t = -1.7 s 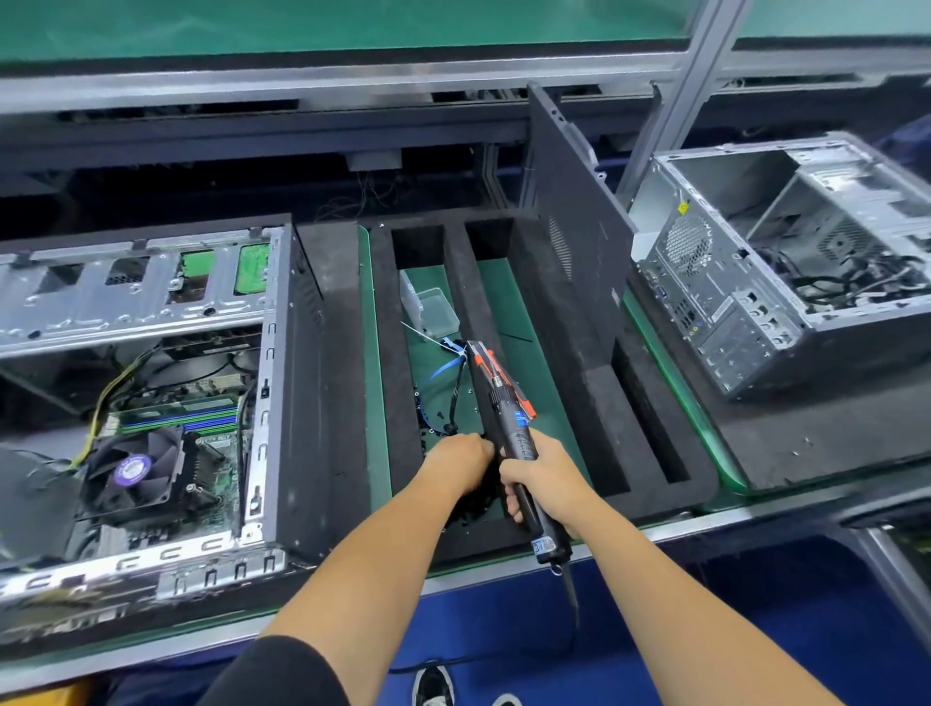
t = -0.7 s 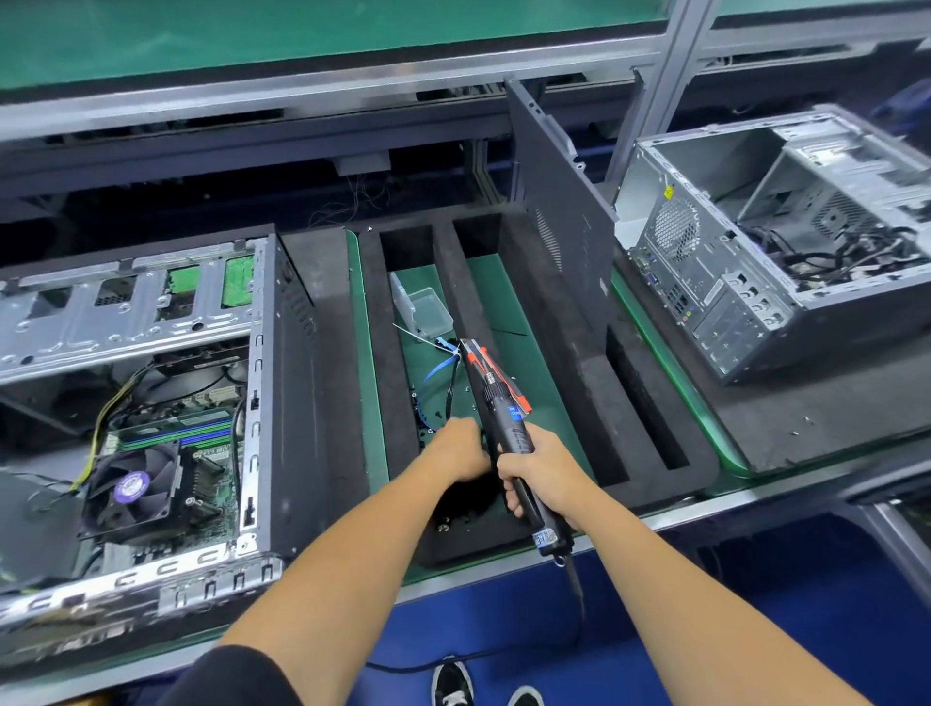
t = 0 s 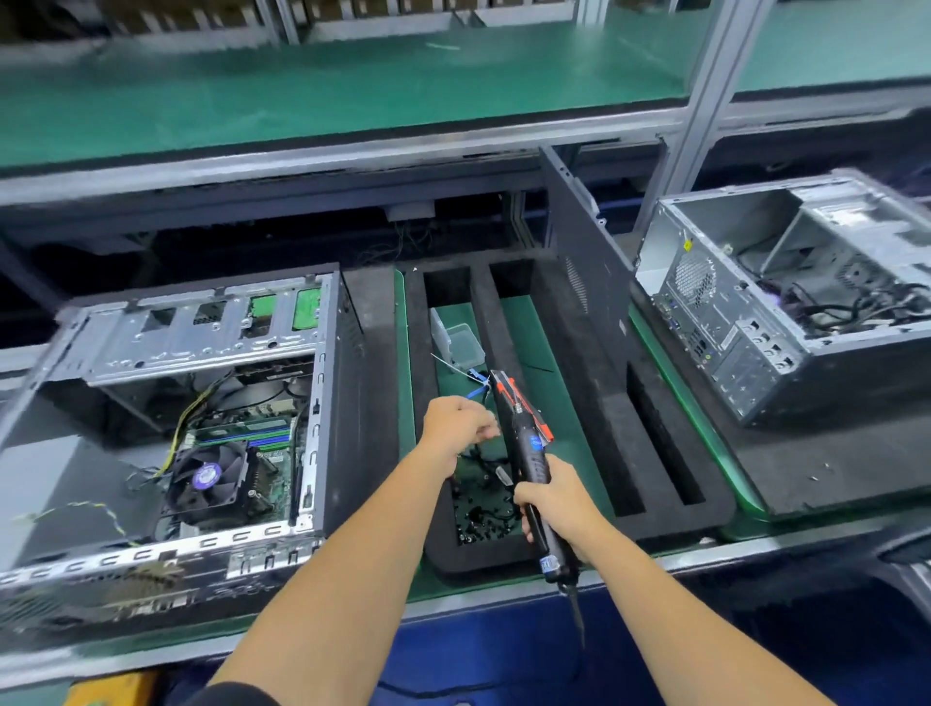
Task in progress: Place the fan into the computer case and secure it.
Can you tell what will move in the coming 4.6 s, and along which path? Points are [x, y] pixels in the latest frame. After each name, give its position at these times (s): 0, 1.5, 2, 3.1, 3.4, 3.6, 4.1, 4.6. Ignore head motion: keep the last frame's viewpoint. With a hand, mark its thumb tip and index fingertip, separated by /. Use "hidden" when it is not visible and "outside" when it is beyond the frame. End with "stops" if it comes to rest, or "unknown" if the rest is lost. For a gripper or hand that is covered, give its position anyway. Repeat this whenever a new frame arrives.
black electric screwdriver: [534, 477] outside outside outside outside outside outside outside
left hand: [484, 425]/[487, 421] [32, 526]/[49, 539] [89, 610]/[111, 624] [172, 622]/[204, 632] [179, 611]/[194, 617] [180, 611]/[194, 608] [185, 607]/[185, 606] [180, 608]/[196, 594]
right hand: [517, 494]/[524, 481] outside/[55, 680] outside outside outside outside outside outside

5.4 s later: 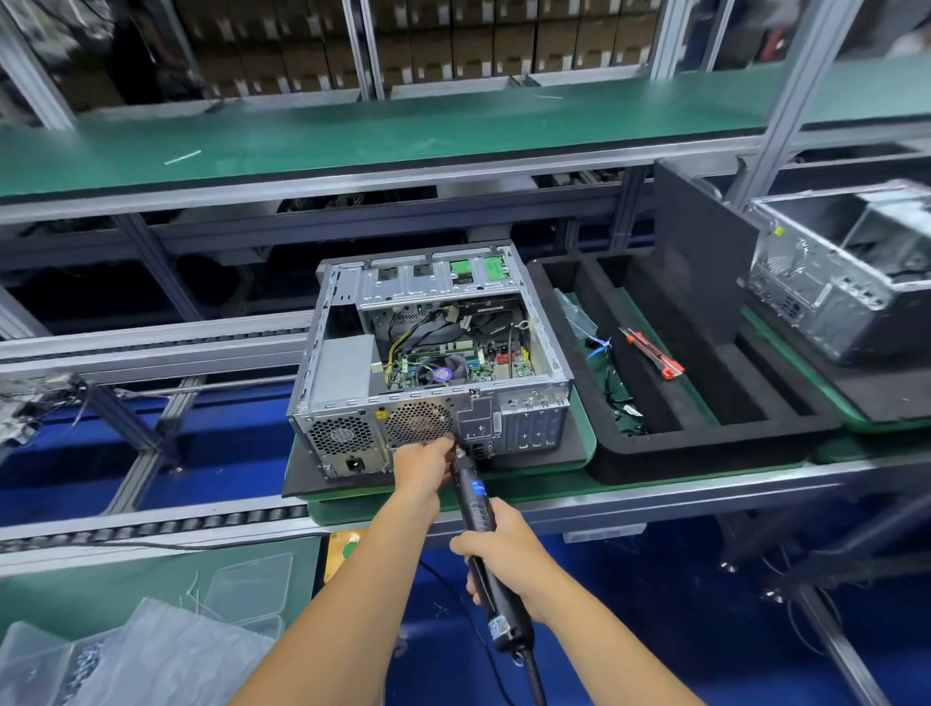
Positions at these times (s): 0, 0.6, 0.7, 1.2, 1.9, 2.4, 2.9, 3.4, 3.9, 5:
black electric screwdriver: [484, 544] [539, 561] [556, 558] [648, 460] [613, 343] [677, 326] [671, 339] [644, 329] [657, 357] [652, 285]
left hand: [450, 438]/[450, 443] [442, 447]/[438, 462] [444, 453]/[447, 462] [608, 379]/[614, 399] [572, 293]/[583, 296] [615, 304]/[624, 309] [604, 319]/[610, 326] [607, 328]/[605, 329] [615, 389]/[615, 389] [589, 237]/[603, 236]
right hand: [452, 545]/[463, 522] [508, 563]/[512, 527] [527, 561]/[528, 523] [622, 463]/[626, 444] [590, 343]/[595, 327] [660, 328]/[664, 319] [648, 333]/[657, 328] [622, 324]/[630, 320] [638, 355]/[647, 349] [635, 282]/[628, 271]

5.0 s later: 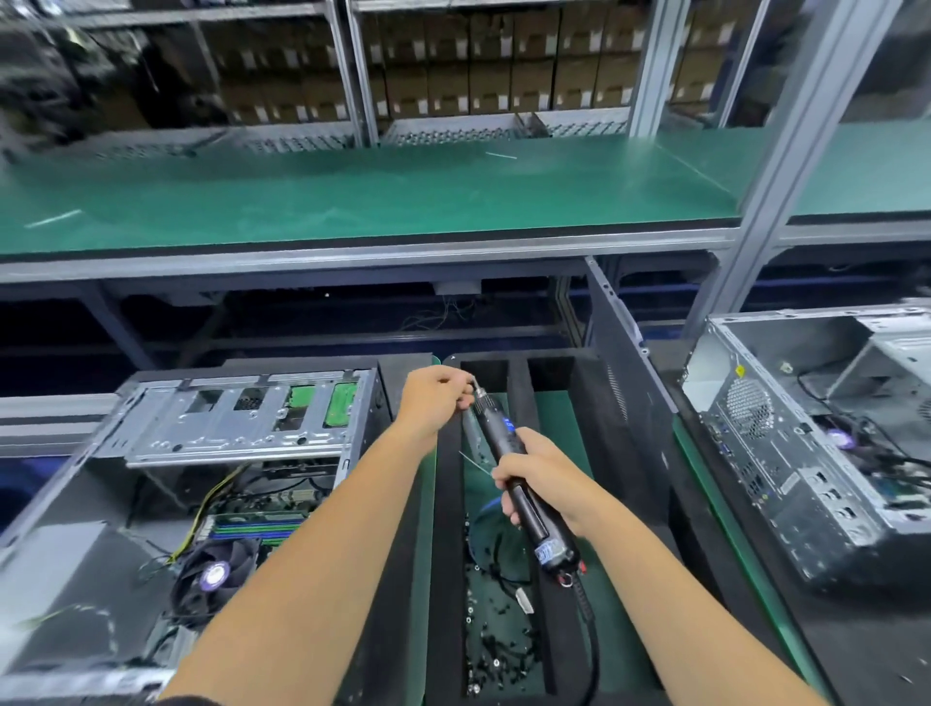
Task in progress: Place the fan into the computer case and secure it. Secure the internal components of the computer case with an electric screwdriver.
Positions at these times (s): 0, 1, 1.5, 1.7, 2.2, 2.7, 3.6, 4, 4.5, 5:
black electric screwdriver: [519, 476] [493, 465] [318, 342] [292, 287] [225, 289] [212, 289] [231, 302] [236, 306] [226, 313] [224, 315]
left hand: [457, 382]/[473, 384] [430, 361]/[436, 371] [268, 339]/[267, 349] [248, 355]/[251, 363] [245, 420]/[232, 428] [222, 438]/[193, 461] [270, 446]/[281, 450] [279, 450]/[278, 449] [282, 451]/[278, 451] [272, 447]/[272, 448]
right hand: [493, 471]/[492, 447] [460, 453]/[456, 421] [267, 337]/[274, 347] [244, 265]/[275, 289] [182, 251]/[202, 273] [170, 261]/[192, 288] [199, 283]/[203, 306] [202, 291]/[216, 312] [182, 303]/[216, 326] [184, 302]/[211, 327]

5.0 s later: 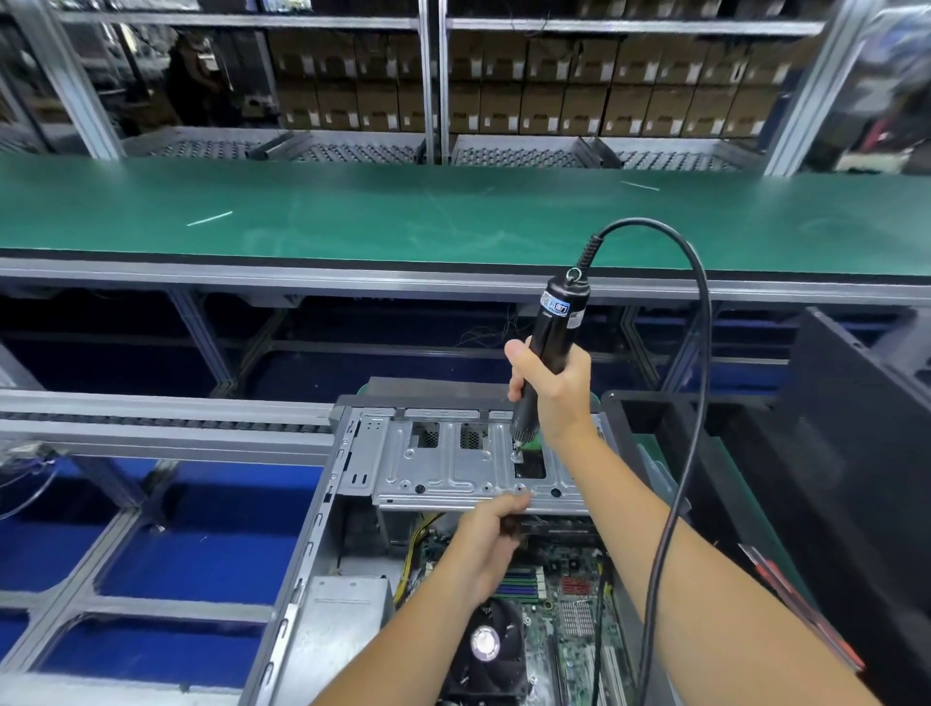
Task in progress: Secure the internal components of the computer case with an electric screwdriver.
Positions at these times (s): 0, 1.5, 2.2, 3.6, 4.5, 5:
black electric screwdriver: [547, 360] [535, 358] [541, 354] [575, 343] [555, 353] [553, 354]
black case fan: [550, 530] [547, 530] [565, 533] stops
left hand: [534, 498]/[534, 499] [537, 507]/[534, 503] [564, 529]/[562, 529] [558, 541]/[546, 536] [553, 517]/[545, 531] [551, 517]/[534, 531]
right hand: [509, 342]/[521, 369] [498, 347]/[507, 370] [506, 339]/[511, 364] [539, 321]/[545, 349] [520, 334]/[526, 360] [518, 336]/[524, 363]

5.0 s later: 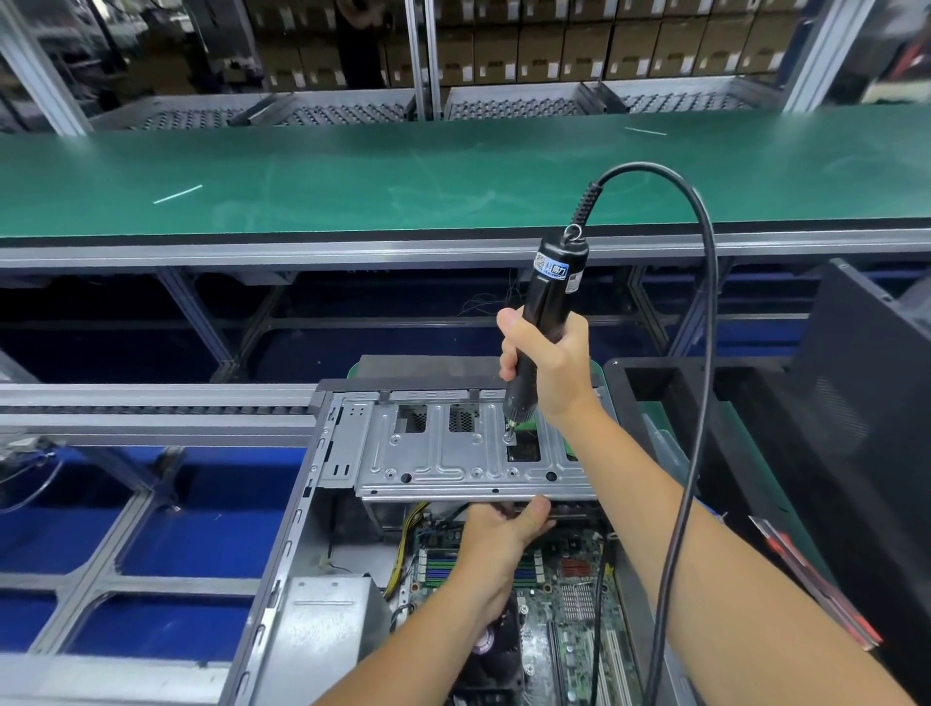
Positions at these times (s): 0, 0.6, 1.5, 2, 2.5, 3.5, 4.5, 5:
black electric screwdriver: [541, 329] [530, 321] [515, 322] [511, 324] [513, 331] [527, 326] [542, 322] [583, 311]
left hand: [547, 502]/[527, 519] [564, 511]/[553, 501] [563, 513]/[555, 507] [543, 545]/[530, 519] [536, 543]/[503, 510] [542, 525]/[507, 516] [539, 518]/[530, 516] [523, 541]/[498, 562]
right hand: [500, 311]/[509, 341] [533, 272]/[505, 299] [527, 274]/[477, 286] [528, 272]/[469, 292] [498, 288]/[479, 308] [476, 299]/[504, 321] [495, 293]/[519, 312] [537, 269]/[560, 297]

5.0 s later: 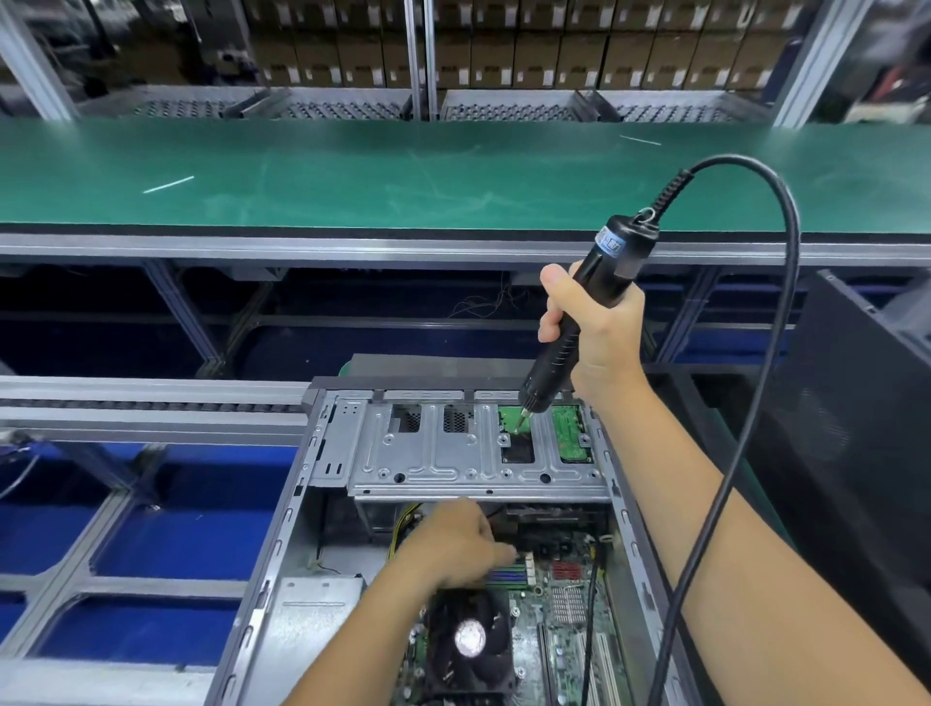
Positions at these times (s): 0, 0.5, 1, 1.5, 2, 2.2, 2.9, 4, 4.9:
black electric screwdriver: [585, 313] [638, 318] [648, 327] [646, 321] [621, 304] [613, 302] [602, 302] [622, 313] [656, 326]
left hand: [516, 543]/[492, 563] [510, 421]/[522, 409] [520, 432]/[531, 418] [526, 427]/[532, 411] [518, 420]/[512, 412] [527, 425]/[519, 422] [504, 418]/[511, 411] [529, 428]/[530, 410] [553, 528]/[553, 521]
right hand: [540, 269]/[561, 298] [610, 257]/[631, 284] [628, 264]/[641, 289] [730, 250]/[644, 276] [702, 241]/[624, 246] [686, 225]/[610, 223] [675, 225]/[587, 243] [591, 243]/[606, 269] [625, 259]/[641, 285]

